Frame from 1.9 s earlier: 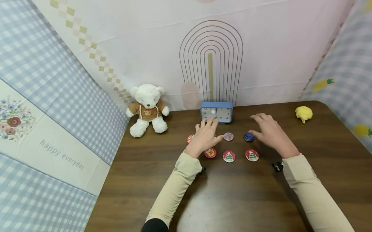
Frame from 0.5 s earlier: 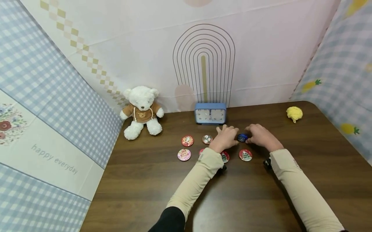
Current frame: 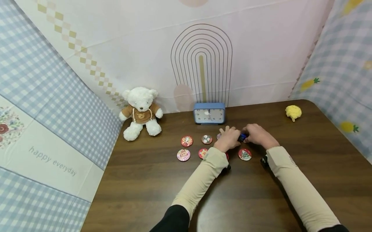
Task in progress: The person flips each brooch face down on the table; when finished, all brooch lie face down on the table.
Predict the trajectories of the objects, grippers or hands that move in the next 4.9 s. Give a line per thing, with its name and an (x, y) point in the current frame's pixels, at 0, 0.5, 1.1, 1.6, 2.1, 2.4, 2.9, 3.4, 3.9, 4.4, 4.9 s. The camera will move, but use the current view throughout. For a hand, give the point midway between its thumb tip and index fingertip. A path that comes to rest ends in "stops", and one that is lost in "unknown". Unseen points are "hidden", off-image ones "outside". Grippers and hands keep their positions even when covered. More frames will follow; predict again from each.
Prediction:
left hand: (241, 139) (239, 138) (238, 135) (239, 134) (240, 138) (241, 138) (239, 140) (232, 136) (224, 138) (221, 139) (219, 139)
right hand: (244, 138) (246, 140) (246, 136) (247, 133) (245, 133) (245, 133) (245, 133) (236, 132) (228, 135) (226, 137) (226, 137)

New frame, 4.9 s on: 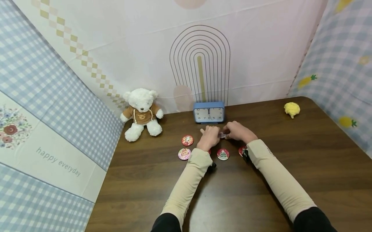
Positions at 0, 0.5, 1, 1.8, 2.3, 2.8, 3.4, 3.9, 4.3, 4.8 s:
left hand: (219, 137) (218, 136) (222, 133) (224, 137) (221, 138) (212, 137) (206, 140) (206, 139) (207, 136) (209, 135)
right hand: (226, 136) (227, 134) (229, 133) (230, 135) (228, 132) (217, 134) (210, 139) (211, 139) (212, 135) (215, 133)

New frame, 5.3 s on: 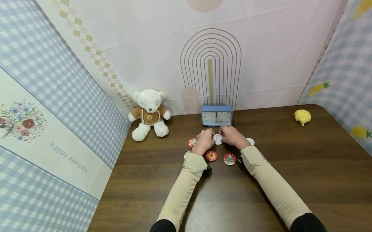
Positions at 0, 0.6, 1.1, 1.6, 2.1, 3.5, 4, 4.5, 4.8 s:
red and white round brooch: (192, 142) (192, 142) (192, 142) (194, 143) (196, 143) (193, 142) (194, 138) (199, 138) (200, 137)
left hand: (215, 138) (216, 140) (213, 139) (207, 138) (197, 141) (191, 142) (193, 139) (197, 136) (198, 135)
right hand: (222, 138) (223, 139) (220, 137) (210, 135) (201, 140) (199, 145) (201, 140) (206, 136) (206, 135)

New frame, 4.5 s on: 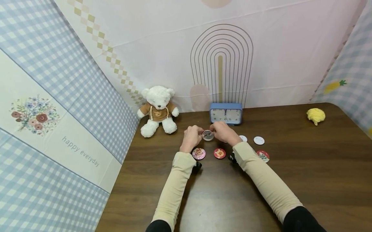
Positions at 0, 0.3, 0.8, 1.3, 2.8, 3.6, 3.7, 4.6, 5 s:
left hand: (205, 134) (207, 132) (206, 134) (207, 135) (201, 138) (197, 152) (197, 153) (196, 153) (196, 149)
right hand: (214, 133) (215, 133) (213, 137) (214, 139) (207, 138) (204, 153) (204, 154) (204, 155) (203, 151)

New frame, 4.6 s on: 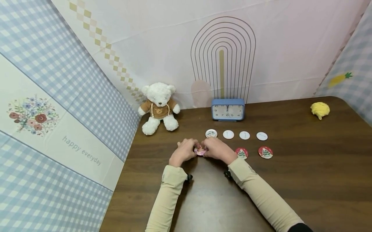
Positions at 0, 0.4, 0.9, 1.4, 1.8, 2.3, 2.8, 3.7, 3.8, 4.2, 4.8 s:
left hand: (198, 151) (198, 147) (200, 143) (201, 144) (203, 148) (203, 150) (204, 145) (221, 149) (221, 149) (221, 152) (219, 155)
right hand: (206, 152) (206, 149) (207, 145) (209, 144) (209, 146) (209, 148) (212, 146) (228, 149) (228, 150) stops

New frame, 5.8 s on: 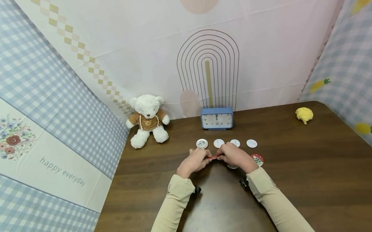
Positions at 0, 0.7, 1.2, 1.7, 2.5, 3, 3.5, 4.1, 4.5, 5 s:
left hand: (213, 160) (211, 157) (212, 160) (212, 161) (213, 161) (215, 157) (225, 157) (229, 162) stops
right hand: (218, 159) (218, 156) (219, 156) (220, 157) (220, 157) (220, 155) (227, 153) (235, 162) (237, 164) (238, 165)

